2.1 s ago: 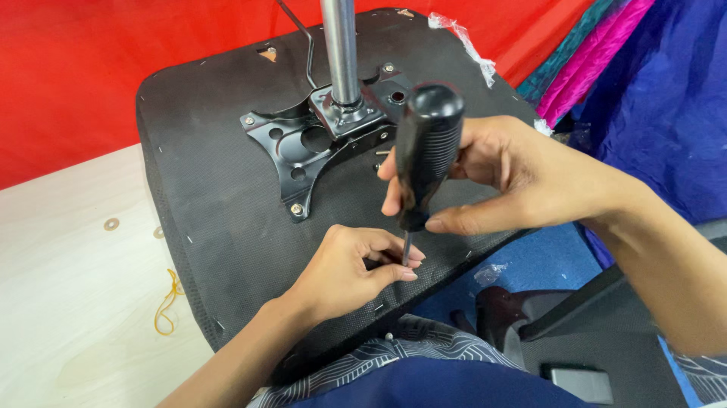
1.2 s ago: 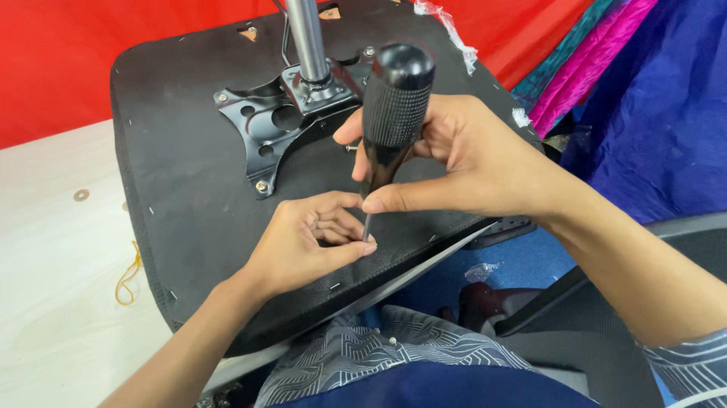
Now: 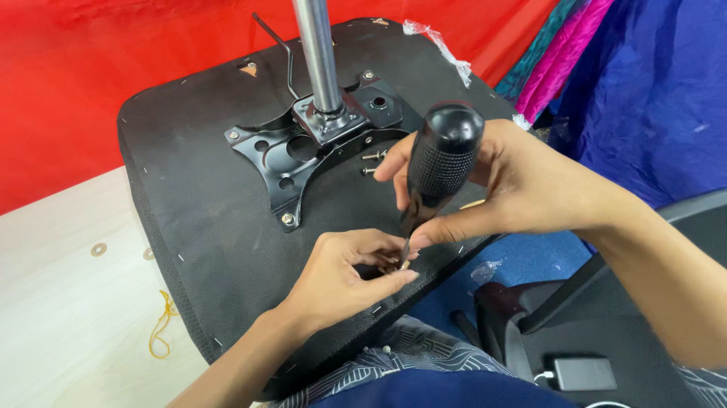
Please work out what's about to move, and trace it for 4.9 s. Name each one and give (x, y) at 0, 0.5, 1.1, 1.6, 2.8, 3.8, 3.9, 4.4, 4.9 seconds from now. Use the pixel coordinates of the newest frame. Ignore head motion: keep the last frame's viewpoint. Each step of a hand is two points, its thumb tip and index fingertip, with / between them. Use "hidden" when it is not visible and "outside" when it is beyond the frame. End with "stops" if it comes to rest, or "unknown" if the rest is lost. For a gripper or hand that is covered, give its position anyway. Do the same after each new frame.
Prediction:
black-handled screwdriver: (432, 181) (425, 180) (435, 186) (430, 182) (436, 171) (431, 166) (426, 165) (435, 169) (421, 169)
right hand: (428, 248)/(390, 183) (421, 244)/(389, 191) (421, 252)/(395, 205) (421, 249)/(394, 203) (422, 238)/(394, 207) (430, 232)/(393, 189) (432, 224)/(390, 178) (436, 228)/(397, 191) (433, 227)/(390, 192)

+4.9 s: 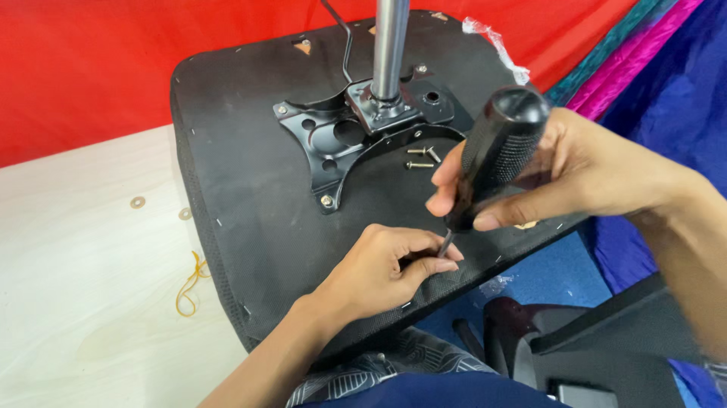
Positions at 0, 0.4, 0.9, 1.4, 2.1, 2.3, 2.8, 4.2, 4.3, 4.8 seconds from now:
black-handled screwdriver: (486, 168) (511, 172) (495, 189) (497, 186) (480, 196) (483, 184) (492, 188) (478, 179) (489, 176) (491, 176)
right hand: (489, 228)/(449, 187) (482, 248)/(461, 216) (481, 254)/(450, 218) (482, 251)/(450, 207) (469, 263)/(454, 224) (486, 242)/(449, 208) (490, 255)/(456, 199) (482, 236)/(442, 179) (482, 240)/(443, 182) (477, 241)/(449, 196)

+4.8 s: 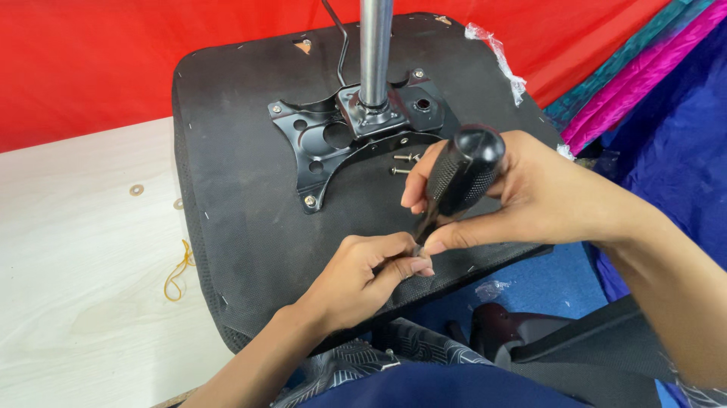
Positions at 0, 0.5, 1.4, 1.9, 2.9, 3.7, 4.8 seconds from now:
black-handled screwdriver: (453, 188) (455, 185) (441, 187) (431, 192) (436, 197) (453, 194) (456, 198)
left hand: (418, 263)/(419, 268) (419, 263)/(422, 249) (422, 260)/(426, 253) (418, 266)/(416, 265) (425, 277)/(418, 258) (419, 267)/(425, 257) (427, 269)/(426, 258)
right hand: (436, 250)/(412, 204) (450, 244)/(419, 194) (439, 239)/(407, 187) (444, 239)/(411, 181) (445, 245)/(409, 197) (450, 252)/(416, 200) (446, 258)/(406, 211)

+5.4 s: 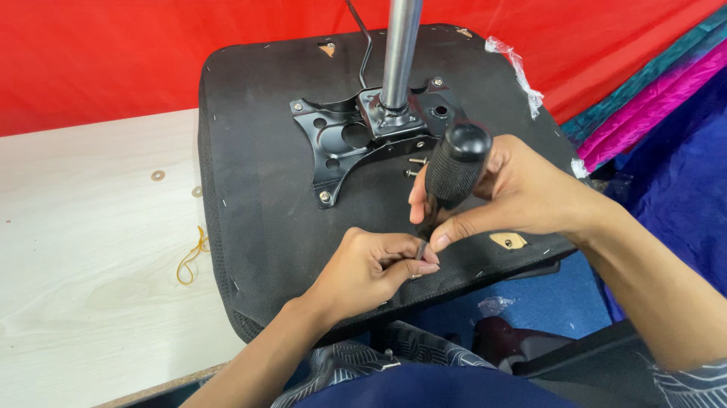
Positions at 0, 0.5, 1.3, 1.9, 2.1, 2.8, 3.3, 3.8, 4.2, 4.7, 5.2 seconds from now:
black-handled screwdriver: (446, 187) (457, 188) (448, 177) (472, 196) (463, 185) (463, 199) (447, 211) (453, 188) (437, 203) (454, 238) (452, 214)
left hand: (424, 267)/(428, 263) (421, 264)/(429, 258) (421, 263)/(432, 253) (430, 272)/(439, 260) (430, 274)/(431, 266) (456, 294)/(448, 243) (455, 287)/(446, 279) (444, 248)/(442, 256) (425, 251)/(439, 254) (432, 269)/(453, 269) (436, 270)/(431, 206)
right hand: (437, 244)/(412, 199) (449, 257)/(406, 201) (427, 226)/(444, 185) (457, 250)/(436, 198) (456, 195)/(448, 202) (419, 180)/(432, 194) (490, 288)/(480, 271) (423, 187)/(443, 204) (394, 223)/(408, 235) (438, 213)/(478, 277) (485, 123)/(439, 213)

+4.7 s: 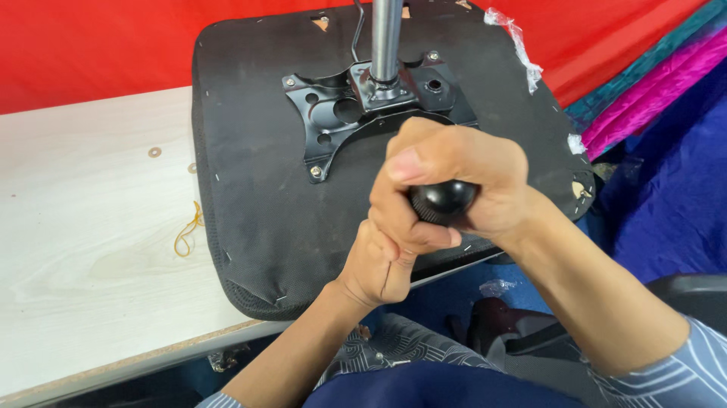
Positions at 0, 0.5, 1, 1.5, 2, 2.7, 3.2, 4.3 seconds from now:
black-handled screwdriver: (435, 205) (428, 178) (446, 204) (439, 174) (458, 170) (468, 173) (461, 158) (460, 176)
left hand: (418, 241)/(440, 242) (422, 242)/(416, 177) (464, 235)/(446, 224) (457, 226)/(435, 212) (476, 238)/(435, 179) (472, 246)/(486, 222) (469, 230)/(486, 168) (476, 227)/(446, 186)
right hand: (401, 167)/(449, 238) (460, 80)/(417, 178) (402, 197)/(435, 234) (404, 107)/(442, 188) (507, 83)/(447, 159) (483, 189)/(481, 212) (435, 120)/(493, 155) (447, 98)/(448, 174)

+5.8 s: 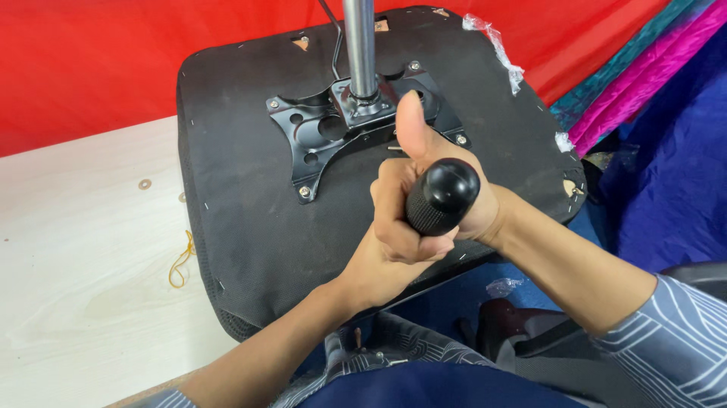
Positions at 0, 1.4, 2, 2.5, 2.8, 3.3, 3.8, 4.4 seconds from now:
black-handled screwdriver: (432, 207) (424, 192) (427, 172) (403, 202) (407, 186) (399, 211) (417, 194) (550, 134)
left hand: (451, 247)/(448, 200) (401, 262)/(398, 246) (399, 251)/(401, 247) (389, 252)/(410, 237) (397, 252)/(410, 244) (392, 263)/(409, 266) (384, 258)/(409, 247) (387, 187)/(405, 167)
right hand: (428, 106)/(456, 247) (515, 36)/(416, 214) (438, 98)/(430, 187) (372, 156)/(387, 208) (401, 249)/(406, 218) (377, 263)/(400, 247) (363, 221)/(392, 219) (506, 108)/(537, 148)

